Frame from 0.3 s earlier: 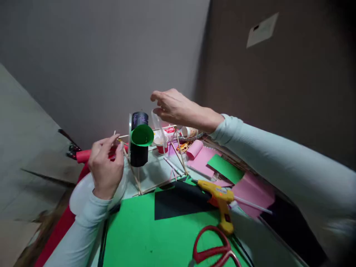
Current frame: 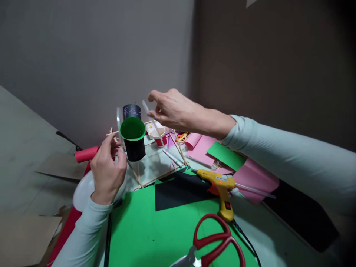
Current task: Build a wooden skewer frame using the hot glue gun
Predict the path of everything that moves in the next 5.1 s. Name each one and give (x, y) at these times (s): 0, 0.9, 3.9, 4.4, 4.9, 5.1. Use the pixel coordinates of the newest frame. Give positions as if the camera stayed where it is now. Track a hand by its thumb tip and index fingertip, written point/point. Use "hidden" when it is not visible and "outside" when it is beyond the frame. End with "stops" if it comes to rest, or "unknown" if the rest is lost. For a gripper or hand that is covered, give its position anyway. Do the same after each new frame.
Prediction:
paper tube wheel with clear lids on a skewer axle: (134, 133) (142, 126) (150, 187) stops
left hand: (122, 148)/(117, 132) (142, 142)/(133, 127) unknown
right hand: (151, 112)/(149, 106) (160, 128)/(150, 114) (173, 110)/(152, 81) (161, 148)/(142, 133) (173, 161)/(164, 149) (182, 158)/(173, 151)

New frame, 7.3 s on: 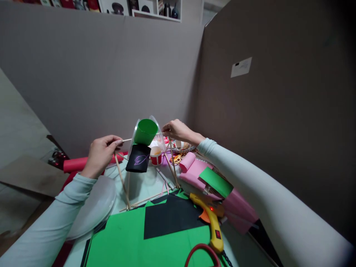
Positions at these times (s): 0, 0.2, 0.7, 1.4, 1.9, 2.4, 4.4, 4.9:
paper tube wheel with clear lids on a skewer axle: (145, 144) (144, 143) (142, 143) (141, 147) (144, 148) (148, 164) (161, 112) (167, 108)
wooden skewer frame: (149, 178) (149, 178) (149, 178) (149, 178) (145, 182) (149, 178) hidden (155, 173)
left hand: (123, 139)/(123, 142) (122, 141)/(123, 143) (117, 141)/(121, 142) (122, 141)/(121, 140) (122, 152)/(117, 139) (124, 154)/(118, 139) unknown
right hand: (163, 133)/(165, 135) (163, 133)/(163, 135) (163, 133)/(165, 136) (164, 139)/(166, 139) (162, 146)/(165, 130) (167, 143)/(165, 144) (171, 128)/(169, 133) (178, 124)/(175, 129)

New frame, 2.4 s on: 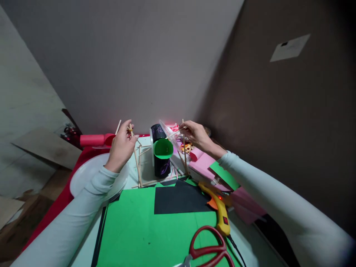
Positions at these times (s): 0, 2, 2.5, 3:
paper tube wheel with clear lids on a skewer axle: (162, 148) (183, 95) (190, 90) (228, 70)
wooden skewer frame: (161, 162) hidden (166, 158) (169, 158)
right hand: (181, 130)/(180, 131) (190, 115)/(187, 119) (198, 110)/(193, 116) (231, 101)/(218, 101)

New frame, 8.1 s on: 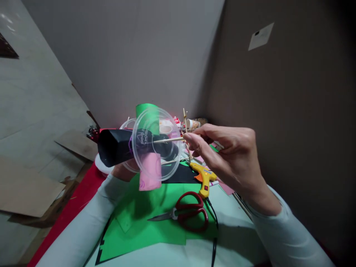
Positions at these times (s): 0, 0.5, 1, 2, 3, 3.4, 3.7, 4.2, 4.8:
paper tube wheel with clear lids on a skewer axle: (142, 145) (151, 144) (110, 83) (113, 111) (114, 116) stops
right hand: (185, 135)/(189, 151) (183, 145)/(184, 148) (145, 86)/(152, 98) (124, 109)/(127, 109) (130, 120)/(133, 119) (132, 117)/(135, 115) (132, 119)/(135, 117) (131, 119)/(133, 117) (134, 119)/(135, 116)

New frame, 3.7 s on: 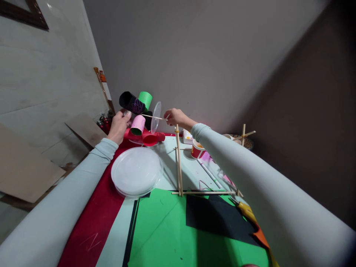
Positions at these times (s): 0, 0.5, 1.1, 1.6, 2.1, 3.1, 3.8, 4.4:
wooden skewer frame: (205, 168) (205, 168) (205, 168) (205, 168) (205, 168) (204, 163) (202, 156) (201, 155)
left hand: (131, 110)/(132, 110) (133, 112)/(133, 112) (129, 112)/(129, 112) (105, 117)/(95, 104) (160, 152)/(156, 142) (190, 201)/(187, 193) (180, 200)/(185, 191) (181, 206)/(188, 200)
right hand: (162, 120)/(164, 119) (160, 121)/(161, 118) (163, 122)/(164, 118) (194, 112)/(189, 103) (331, 188)/(311, 173) (230, 178)/(233, 183) (225, 170)/(230, 174) (232, 181)/(227, 178)

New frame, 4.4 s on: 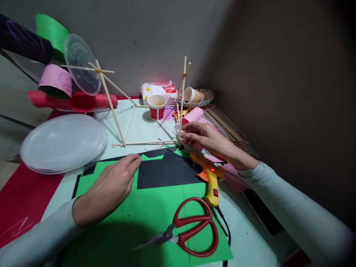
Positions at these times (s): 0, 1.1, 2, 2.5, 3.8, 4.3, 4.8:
wooden skewer frame: (149, 113) (154, 103) (148, 105) (146, 113) (134, 100) (133, 105) (94, 116)
stack of translucent white plastic lids: (65, 142) (65, 142) (65, 142) (65, 142) (73, 140) (87, 132) (88, 132)
left hand: (133, 169)/(145, 162) (130, 144)/(125, 138) (116, 166)/(115, 157) (106, 178)/(110, 170) (58, 145)/(63, 139) (71, 133)/(74, 129) (56, 137)/(60, 132)
right hand: (185, 134)/(181, 133) (191, 129)/(196, 137) (194, 141)/(199, 149) (194, 153)/(197, 159) (193, 154)/(192, 158) (190, 155)/(192, 160) (172, 166)/(179, 170)

